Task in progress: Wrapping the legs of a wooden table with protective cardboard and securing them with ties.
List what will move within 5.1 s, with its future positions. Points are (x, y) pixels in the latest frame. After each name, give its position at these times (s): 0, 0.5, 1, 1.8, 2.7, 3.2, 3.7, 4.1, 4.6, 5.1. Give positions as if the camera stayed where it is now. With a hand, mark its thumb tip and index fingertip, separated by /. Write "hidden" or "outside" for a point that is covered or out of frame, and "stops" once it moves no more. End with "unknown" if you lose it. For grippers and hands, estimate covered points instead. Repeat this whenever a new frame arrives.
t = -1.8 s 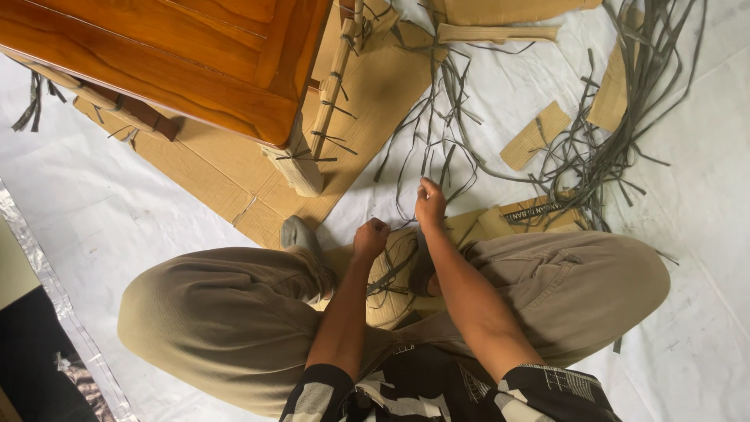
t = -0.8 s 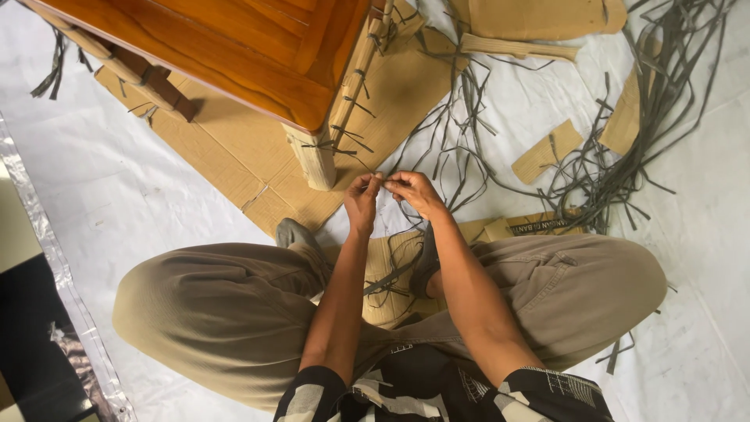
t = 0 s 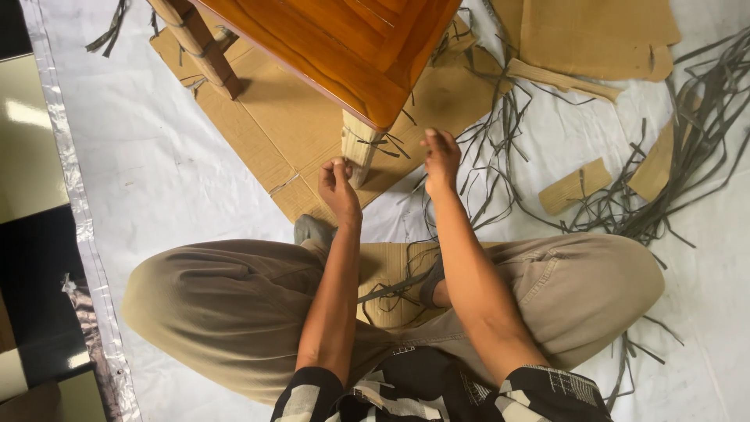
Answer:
dark grey tie strip: (393, 143) (364, 128) (357, 136) (359, 163) (368, 162) (374, 168) (372, 165) (362, 167) (360, 160) (359, 153)
left hand: (338, 158)/(342, 160) (335, 136)/(342, 120) (329, 152)/(327, 154) (353, 163)/(352, 162) (364, 159)/(362, 162) (377, 163)/(374, 163) (374, 172)/(369, 163) (365, 178)/(363, 175) (352, 156)/(355, 162) (355, 159)/(358, 160)
right hand: (431, 132)/(429, 133) (385, 138)/(381, 136) (391, 143)/(389, 145) (369, 164)/(369, 162) (374, 174)/(375, 169) (378, 177)/(377, 175) (380, 172)/(378, 164) (370, 171)/(361, 165) (365, 168)/(363, 167) (365, 164)/(367, 161)

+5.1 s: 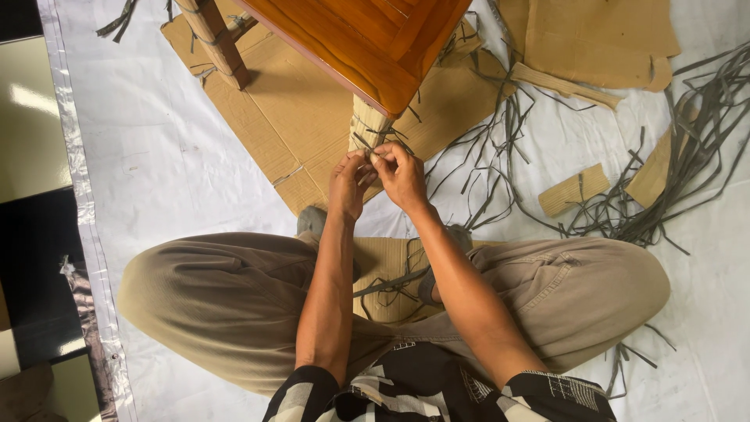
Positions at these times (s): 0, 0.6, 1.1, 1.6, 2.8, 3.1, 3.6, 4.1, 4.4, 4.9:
left hand: (362, 153)/(365, 154) (367, 168)/(363, 160) (357, 162)/(353, 163) (347, 155)/(346, 155) (357, 154)/(361, 161) (366, 156)/(366, 159) (367, 157)/(368, 159) (364, 157)/(367, 158) (365, 157)/(367, 159) (361, 157)/(362, 155)
right hand: (374, 158)/(376, 155) (375, 162)/(371, 159) (388, 154)/(385, 151) (388, 150)/(391, 148) (371, 159)/(368, 155) (373, 160)/(369, 156) (375, 161)/(372, 158) (375, 159)/(380, 158) (375, 157)/(373, 155) (371, 161)/(368, 156)

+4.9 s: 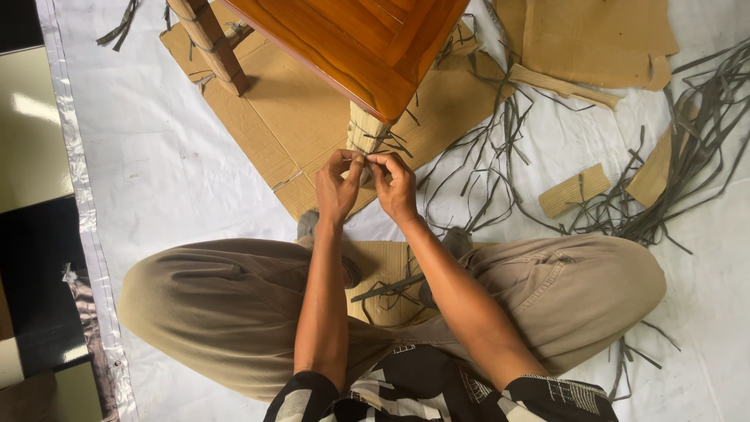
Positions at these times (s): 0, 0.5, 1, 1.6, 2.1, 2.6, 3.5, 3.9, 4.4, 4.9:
left hand: (360, 160)/(361, 158) (360, 164)/(360, 158) (358, 158)/(360, 156) (360, 152)/(358, 150) (371, 158)/(368, 163) (369, 155)/(367, 161) (371, 168)/(365, 177) (396, 232)/(391, 232) (418, 233)/(413, 233) (412, 237)/(409, 237)
right hand: (370, 164)/(367, 158) (367, 165)/(365, 160) (377, 166)/(378, 162) (378, 170)/(378, 170) (376, 174)/(374, 174) (372, 176)/(370, 178) (389, 209)/(390, 208) (427, 213)/(432, 204) (435, 222)/(433, 200) (429, 227)/(430, 210)

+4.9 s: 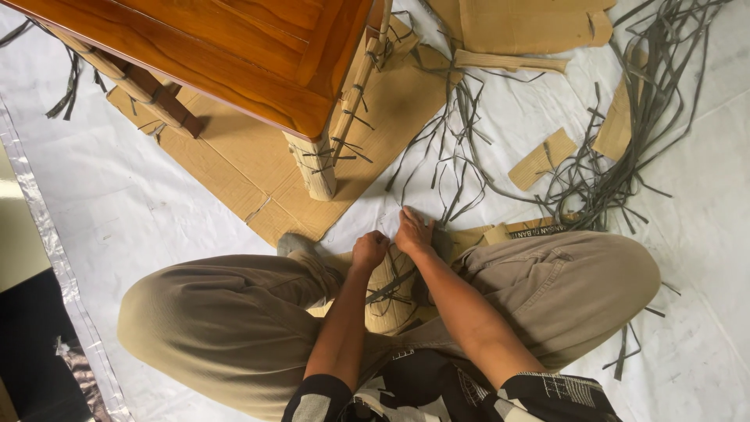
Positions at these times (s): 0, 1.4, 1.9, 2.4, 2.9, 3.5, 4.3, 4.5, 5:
dark grey tie strip: (416, 169) (395, 207) (356, 184) (339, 172) (323, 173) (323, 175) (329, 194) (330, 192) (332, 199)
left hand: (387, 241)/(385, 241) (365, 183)/(365, 185) (371, 203)/(369, 208) (298, 186)/(294, 178) (288, 164)/(295, 145) (291, 185)/(293, 187) (316, 192)/(317, 194) stops
right hand: (401, 229)/(401, 211) (410, 189)/(413, 183) (356, 196)/(357, 191) (340, 167)/(339, 160) (331, 154)/(329, 151) (338, 164)/(337, 163) (325, 191)/(325, 190) (327, 194)/(327, 191) (327, 205)/(324, 204)

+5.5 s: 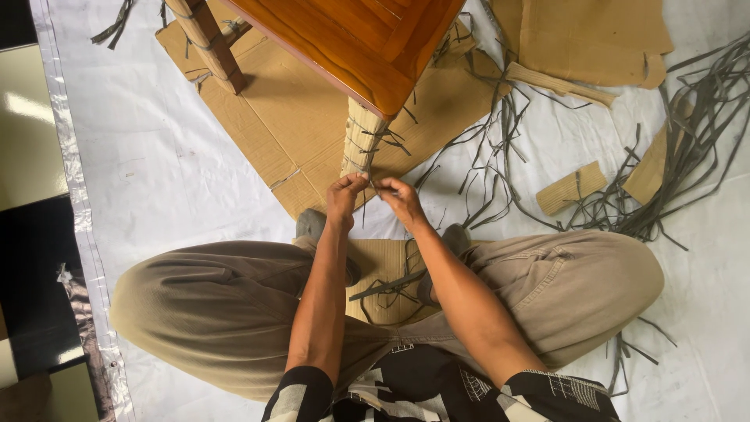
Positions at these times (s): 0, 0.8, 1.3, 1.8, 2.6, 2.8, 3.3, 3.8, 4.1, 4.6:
dark grey tie strip: (369, 185) (363, 179) (360, 180) (356, 175) (354, 163) (356, 166) (360, 178) (360, 168) stops
left hand: (367, 174)/(365, 176) (362, 186)/(360, 181) (355, 185)/(355, 188) (344, 167)/(352, 170) (358, 176)/(360, 170) (358, 181)/(359, 171) (357, 185)/(358, 192) (342, 163)/(346, 168) (339, 159)/(343, 163) (338, 154)/(339, 160)
right hand: (377, 191)/(374, 184) (366, 187)/(365, 180) (367, 183)/(361, 179) (362, 180)/(365, 181) (364, 175)/(363, 173) (364, 177)/(364, 177) (366, 178)/(366, 176) (377, 173)/(372, 169) (380, 171)/(377, 169) (380, 170)/(379, 169)

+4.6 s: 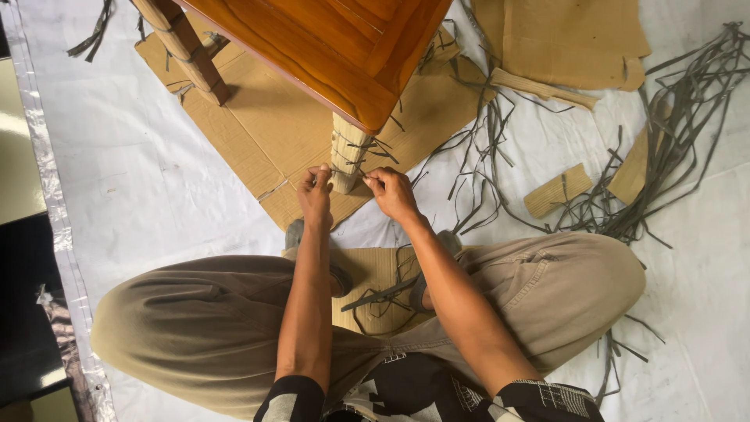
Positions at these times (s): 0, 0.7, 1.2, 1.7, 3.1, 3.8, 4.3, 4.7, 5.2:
left hand: (325, 165)/(326, 171) (340, 177)/(347, 184) (320, 168)/(327, 173) (334, 176)/(340, 183) (351, 178)/(350, 182) (348, 178)/(348, 184) stops
right hand: (367, 181)/(366, 180) (368, 176)/(367, 175) (366, 182)/(366, 181) (356, 187)/(355, 182) (357, 188)/(353, 187) (355, 188)/(353, 186) (353, 189)/(349, 190) (353, 184)/(359, 183) (353, 187)/(349, 181)

